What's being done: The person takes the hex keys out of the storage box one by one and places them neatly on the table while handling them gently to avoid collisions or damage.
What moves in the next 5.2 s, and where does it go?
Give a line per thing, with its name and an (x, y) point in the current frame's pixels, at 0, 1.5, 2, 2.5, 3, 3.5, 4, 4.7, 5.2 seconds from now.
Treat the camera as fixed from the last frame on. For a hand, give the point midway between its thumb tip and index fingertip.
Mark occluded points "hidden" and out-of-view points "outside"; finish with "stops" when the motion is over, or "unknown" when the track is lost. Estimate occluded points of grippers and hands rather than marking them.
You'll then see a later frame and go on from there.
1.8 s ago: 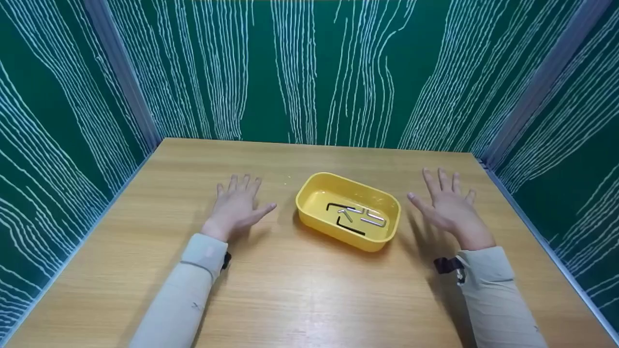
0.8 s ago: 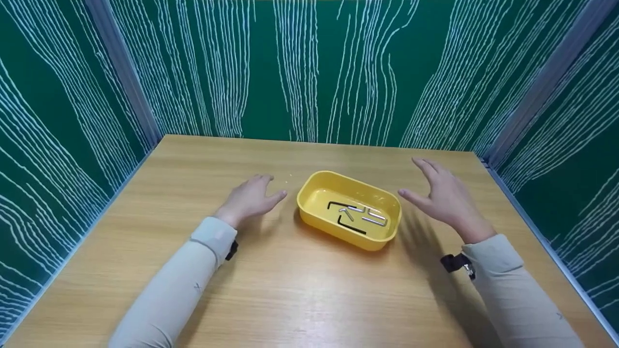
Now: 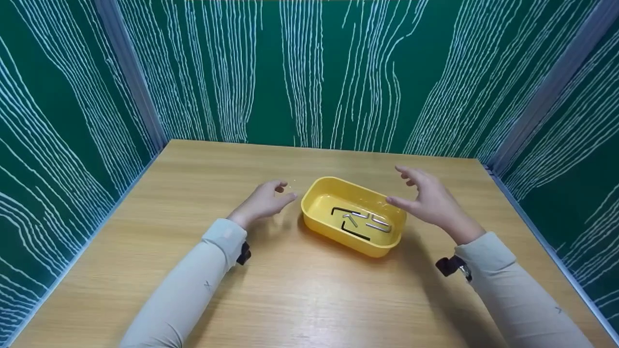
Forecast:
left hand: (305, 187) (325, 197) stops
right hand: (403, 181) (385, 196) (381, 196) (375, 199) (366, 207) (359, 217) (354, 221) (350, 226) (352, 228)

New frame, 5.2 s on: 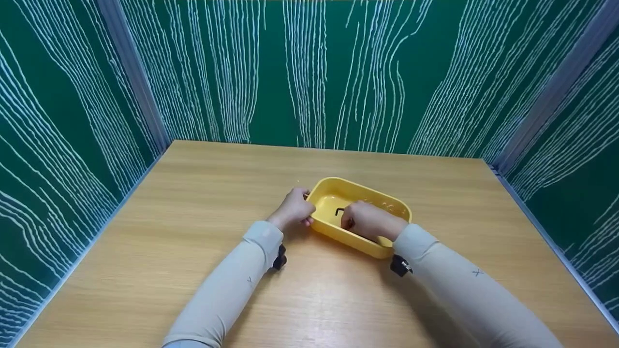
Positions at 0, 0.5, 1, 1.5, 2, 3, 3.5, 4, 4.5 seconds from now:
black hex key: (357, 234) (360, 235) (361, 236) (361, 237) (360, 235) (361, 214) (364, 210) (369, 205) (376, 202)
right hand: (357, 228) (359, 229) (368, 230) (368, 233) (367, 232) (374, 214) (378, 209) (383, 206) (390, 202)

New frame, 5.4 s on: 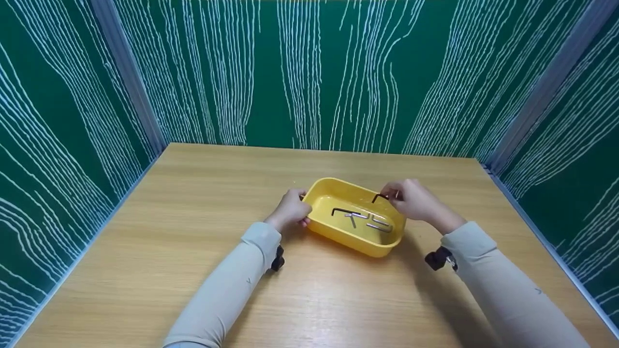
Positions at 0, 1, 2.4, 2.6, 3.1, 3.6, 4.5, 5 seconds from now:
black hex key: (384, 196) (400, 193) (429, 196) (432, 198) (440, 203) (446, 205) (453, 209) (458, 212)
right hand: (398, 197) (414, 194) (442, 198) (444, 200) (453, 205) (459, 206) (468, 213) (475, 216)

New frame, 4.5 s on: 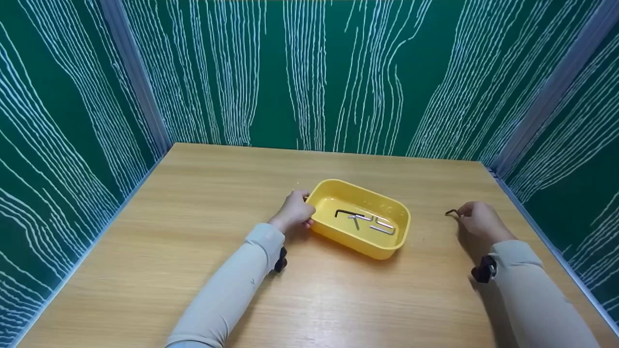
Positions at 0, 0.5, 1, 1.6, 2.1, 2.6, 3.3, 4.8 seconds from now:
black hex key: (458, 213) (463, 215) (463, 220) (467, 225) stops
right hand: (473, 216) (479, 219) (481, 220) (475, 209) (466, 203) (455, 199) (440, 197) (407, 196)

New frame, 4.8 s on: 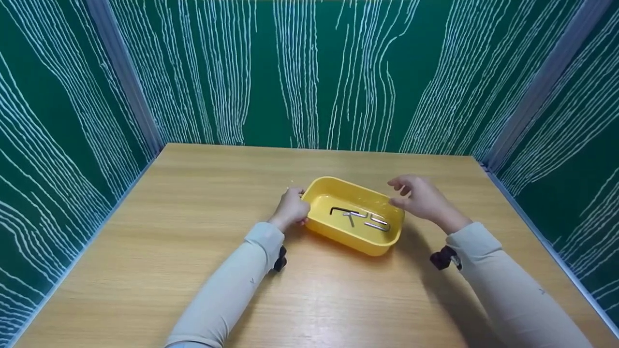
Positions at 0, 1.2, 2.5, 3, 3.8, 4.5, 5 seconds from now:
right hand: (400, 191) (381, 191) (363, 201) (360, 206) (356, 215) (352, 220) (351, 223)

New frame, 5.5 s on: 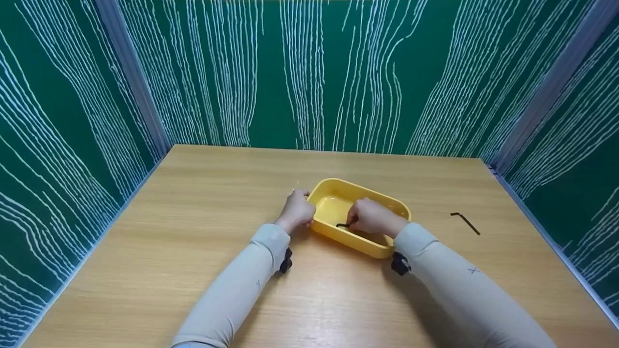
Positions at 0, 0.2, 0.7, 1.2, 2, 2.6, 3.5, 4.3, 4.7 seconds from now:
black hex key: (348, 225) (348, 225) (352, 222) (356, 212) (363, 204) (375, 197) (390, 194) (406, 191) (415, 192)
right hand: (360, 226) (360, 226) (363, 223) (369, 213) (378, 205) (390, 199) (406, 195) (420, 194) (429, 195)

